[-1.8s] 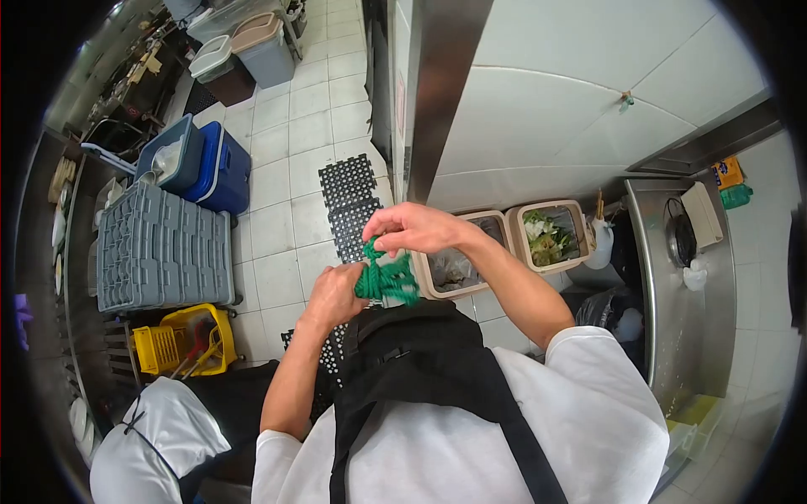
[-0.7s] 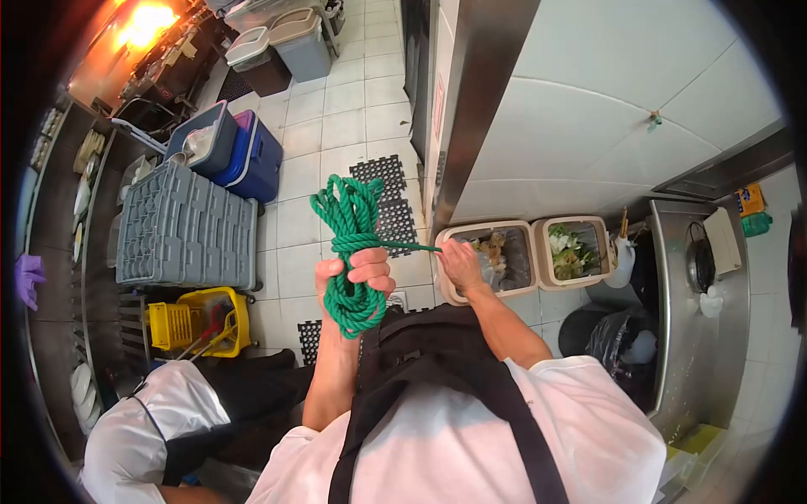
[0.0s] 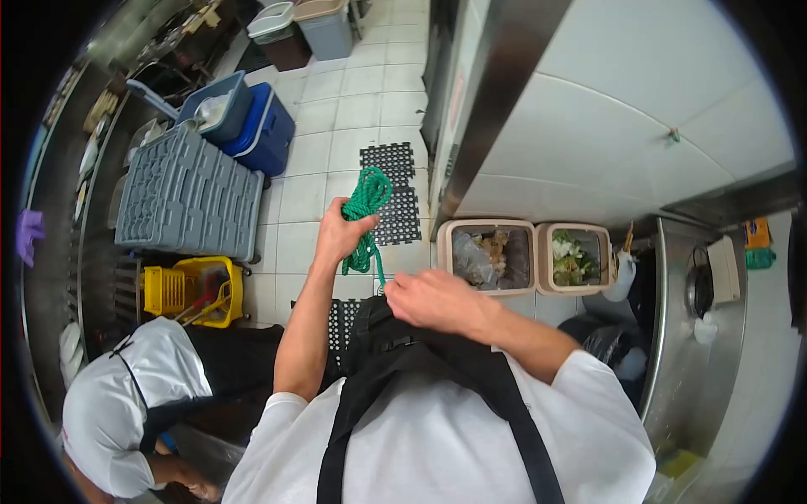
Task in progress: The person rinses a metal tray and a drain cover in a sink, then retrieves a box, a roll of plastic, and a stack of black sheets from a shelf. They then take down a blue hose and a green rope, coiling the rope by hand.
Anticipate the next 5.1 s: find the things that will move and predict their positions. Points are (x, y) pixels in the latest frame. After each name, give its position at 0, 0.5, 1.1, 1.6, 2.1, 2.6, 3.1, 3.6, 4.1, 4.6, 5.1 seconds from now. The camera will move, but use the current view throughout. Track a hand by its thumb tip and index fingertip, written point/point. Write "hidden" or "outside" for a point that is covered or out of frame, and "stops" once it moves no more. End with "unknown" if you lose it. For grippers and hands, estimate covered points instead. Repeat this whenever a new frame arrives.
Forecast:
coiled green rope: (363, 214) (326, 170) (400, 157) (378, 191) (337, 188) (295, 188) (337, 208) (324, 226) (405, 286) (310, 287) (272, 203)
left hand: (371, 219)/(350, 201) (344, 172)/(315, 155) (399, 177)/(381, 149) (410, 212)/(385, 169) (361, 193)/(349, 171) (297, 196)/(316, 165) (321, 215)/(348, 161) (320, 236)/(346, 194) (402, 307)/(400, 271) (265, 315)/(263, 285) (294, 209)/(288, 194)
right hand: (401, 302)/(404, 292) (397, 257)/(404, 251) (456, 213)/(458, 201) (403, 168)/(386, 168) (399, 180)/(399, 163) (429, 204)/(414, 198) (430, 200)/(432, 203) (438, 232)/(435, 221) (391, 235)/(393, 224) (370, 246)/(367, 239) (337, 298)/(350, 283)

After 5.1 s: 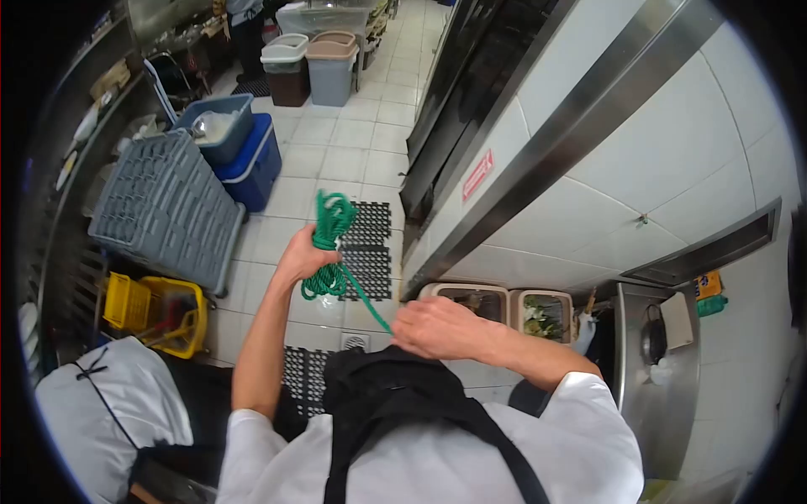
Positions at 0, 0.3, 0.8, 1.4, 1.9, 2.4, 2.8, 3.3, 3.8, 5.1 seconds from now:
coiled green rope: (327, 242) (413, 281) (380, 278) (393, 286) (393, 304) (373, 301) (370, 304) (353, 308) (316, 302) (479, 384)
left hand: (337, 252)/(328, 236) (406, 273)/(409, 241) (400, 277)/(386, 260) (414, 289)/(405, 273) (411, 303)/(402, 286) (365, 290)/(384, 293) (362, 286)/(380, 292) (340, 297)/(357, 297) (318, 287)/(310, 274) (489, 385)/(491, 363)
right hand: (397, 340)/(410, 327) (437, 262)/(438, 247) (398, 265)/(398, 257) (416, 279)/(408, 270) (409, 294)/(406, 291) (393, 291)/(387, 283) (382, 291)/(375, 286) (369, 292)/(368, 290) (323, 309)/(331, 288) (504, 394)/(500, 395)

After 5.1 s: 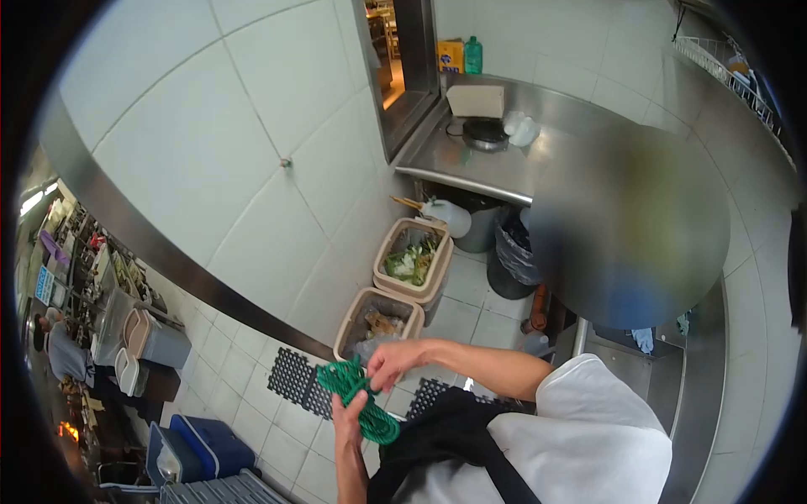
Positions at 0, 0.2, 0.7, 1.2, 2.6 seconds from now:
coiled green rope: (356, 399) (390, 361) (439, 330) (400, 365) (316, 405)
left hand: (364, 389)/(352, 375) (382, 350)/(380, 340) (442, 323)/(431, 303) (418, 385)/(384, 337) (294, 392)/(315, 379)
right hand: (372, 383)/(377, 384) (402, 338)/(401, 348) (462, 310)/(457, 315) (410, 352)/(398, 356) (346, 414)/(360, 415)

